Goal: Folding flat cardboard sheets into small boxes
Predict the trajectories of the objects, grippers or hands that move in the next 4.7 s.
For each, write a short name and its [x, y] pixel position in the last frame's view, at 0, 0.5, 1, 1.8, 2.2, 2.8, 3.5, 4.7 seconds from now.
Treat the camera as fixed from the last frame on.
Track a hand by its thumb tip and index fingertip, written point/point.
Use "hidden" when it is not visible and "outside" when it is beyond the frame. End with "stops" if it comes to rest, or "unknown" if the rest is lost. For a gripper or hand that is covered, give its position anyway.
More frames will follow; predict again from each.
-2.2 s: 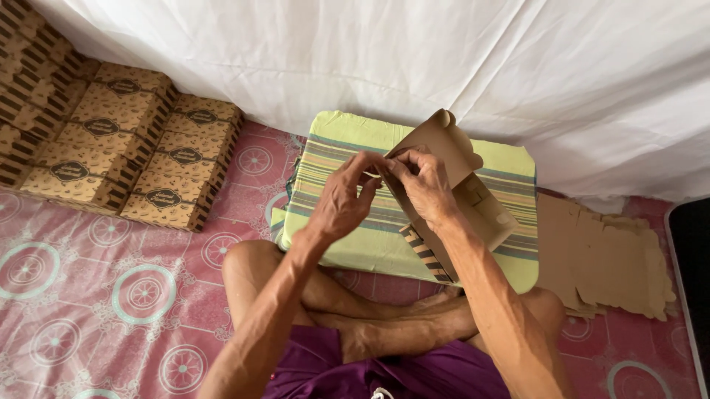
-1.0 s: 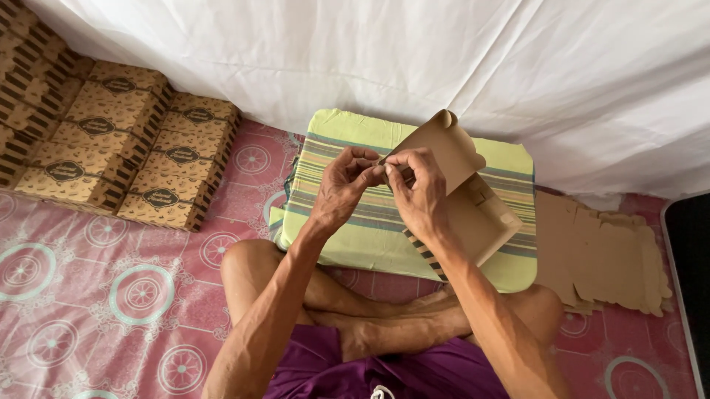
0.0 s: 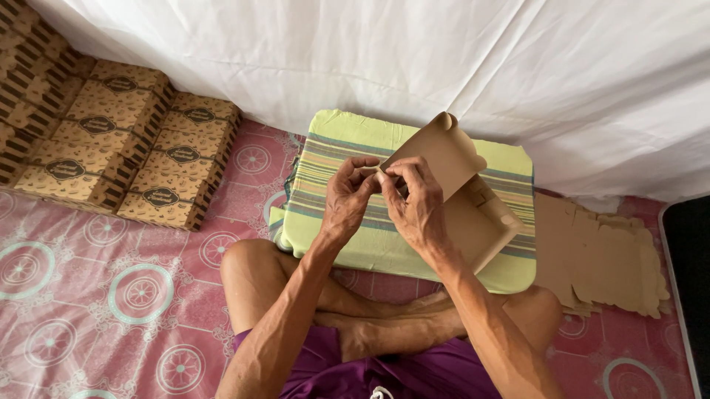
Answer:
printed brown cardboard box: [453, 197] [453, 197] [452, 198] [452, 198] [453, 199] [438, 198] [400, 195] [400, 197]
left hand: [381, 174]/[379, 159] [382, 172]/[385, 165] [376, 168]/[385, 170] [377, 167]/[389, 170] [371, 170]/[387, 169] [394, 176]/[377, 152] [364, 147]/[366, 131] [482, 151]/[468, 147]
right hand: [382, 175]/[388, 174] [386, 175]/[388, 170] [384, 171]/[387, 172] [381, 170]/[390, 177] [391, 174]/[400, 168] [494, 233]/[492, 235] [466, 149]/[474, 147] [471, 165]/[470, 156]

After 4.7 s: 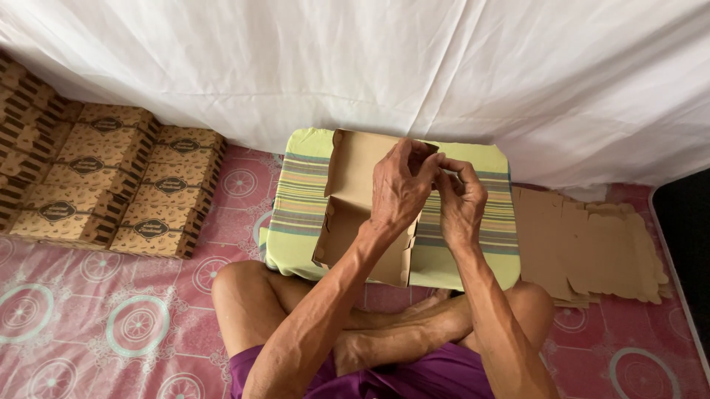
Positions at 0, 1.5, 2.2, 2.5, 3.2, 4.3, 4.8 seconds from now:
printed brown cardboard box: [372, 207] [370, 207] [370, 206] [370, 207] [377, 208] [388, 188] [388, 190]
left hand: [442, 155]/[430, 152] [432, 160]/[430, 165] [425, 160]/[425, 163] [420, 160]/[417, 161] [362, 163]/[360, 169] [336, 142]/[339, 151] [337, 146]/[344, 147]
right hand: [437, 169]/[435, 161] [435, 161]/[437, 161] [437, 170]/[435, 159] [433, 176]/[430, 156] [433, 154]/[433, 161] [451, 136]/[445, 142] [452, 146]/[448, 149]

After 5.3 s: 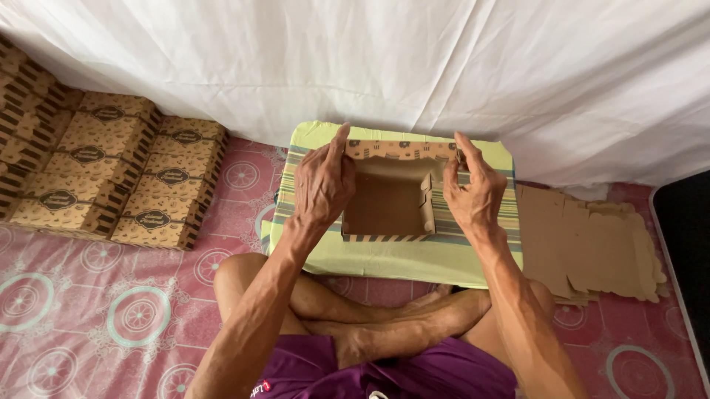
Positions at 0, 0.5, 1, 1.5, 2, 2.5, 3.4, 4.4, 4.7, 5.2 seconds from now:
printed brown cardboard box: [394, 191] [388, 204] [385, 206] [385, 206] [386, 207] [385, 204] stops
left hand: [339, 156]/[348, 131] [338, 211]/[358, 193] [339, 236]/[357, 213] [335, 240]/[350, 213] [339, 245]/[349, 215] [360, 236]/[375, 215] [349, 238]/[358, 218] [346, 182]/[346, 199] [346, 217]/[341, 235] [349, 183]/[345, 197]
right hand: [457, 157]/[456, 136] [446, 221]/[433, 200] [440, 237]/[423, 215] [440, 244]/[420, 218] [431, 247]/[416, 224] [389, 236]/[382, 204] [364, 210]/[376, 171] [363, 208]/[369, 170] stops

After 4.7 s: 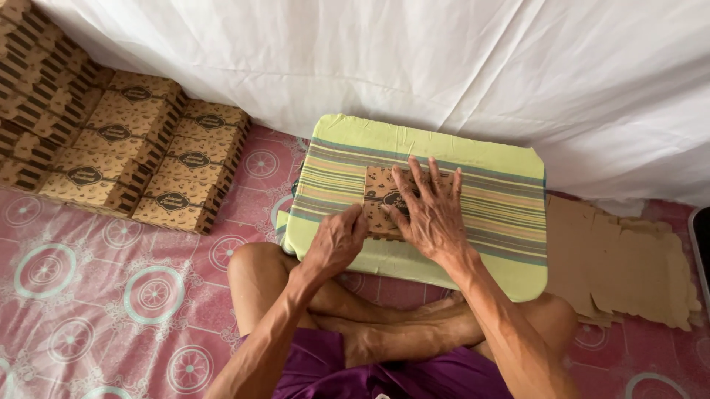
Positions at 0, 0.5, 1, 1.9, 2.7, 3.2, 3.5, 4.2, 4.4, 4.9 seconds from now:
left hand: [365, 216]/[359, 233] [371, 180]/[365, 195] [402, 206]/[389, 174] [415, 240]/[407, 195] [372, 234]/[404, 215] [424, 241]/[441, 227] [369, 234]/[386, 218] [361, 235]/[354, 237] stops
right hand: [384, 208]/[392, 168] [386, 208]/[392, 168] [397, 205]/[399, 175] [453, 256]/[462, 229] [447, 248]/[433, 229] stops

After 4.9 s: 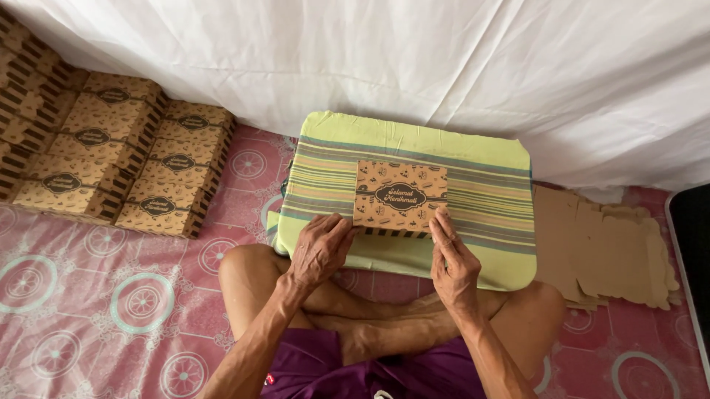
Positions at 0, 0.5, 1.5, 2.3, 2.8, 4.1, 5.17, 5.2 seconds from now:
printed brown cardboard box: [401, 198] [400, 197] [401, 195] [355, 192] [302, 183] [198, 195] [185, 131] [185, 131]
left hand: [356, 228]/[346, 236] [351, 230]/[341, 240] [357, 223]/[357, 220] [297, 228]/[309, 219] [245, 210]/[235, 204] [154, 228]/[166, 231] [195, 150]/[184, 142] [194, 149]/[183, 140]
right hand: [436, 240]/[426, 222] [444, 241]/[441, 223] [448, 234]/[439, 225] [398, 237]/[391, 224] [343, 227]/[332, 215] [346, 225]/[345, 208] [346, 218]/[343, 203] [346, 218]/[344, 204]

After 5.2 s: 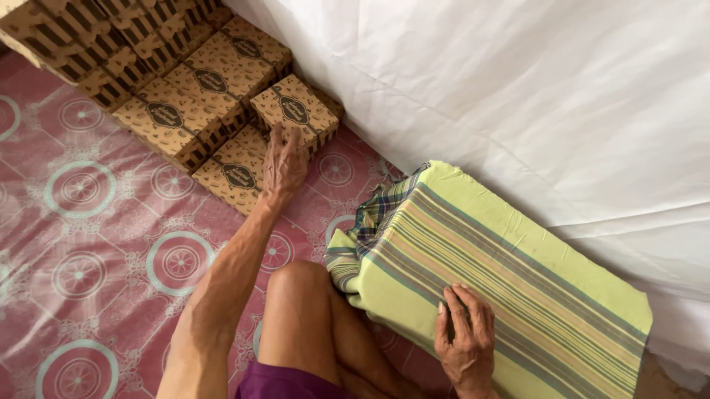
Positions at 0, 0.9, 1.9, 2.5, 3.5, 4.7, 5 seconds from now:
printed brown cardboard box: [294, 113] [300, 93] [305, 102] stops
flat brown cardboard sheet: [659, 383] [659, 383] [659, 383] [659, 383] outside outside outside
left hand: [304, 144]/[299, 130] [310, 121]/[309, 107] [372, 176]/[352, 142] [465, 301]/[468, 263] [469, 272]/[481, 242] [463, 274]/[469, 246] [460, 275]/[471, 247]
right hand: [443, 306]/[446, 288] [443, 305]/[445, 287] [445, 316]/[449, 299] [587, 381]/[624, 354] outside outside outside

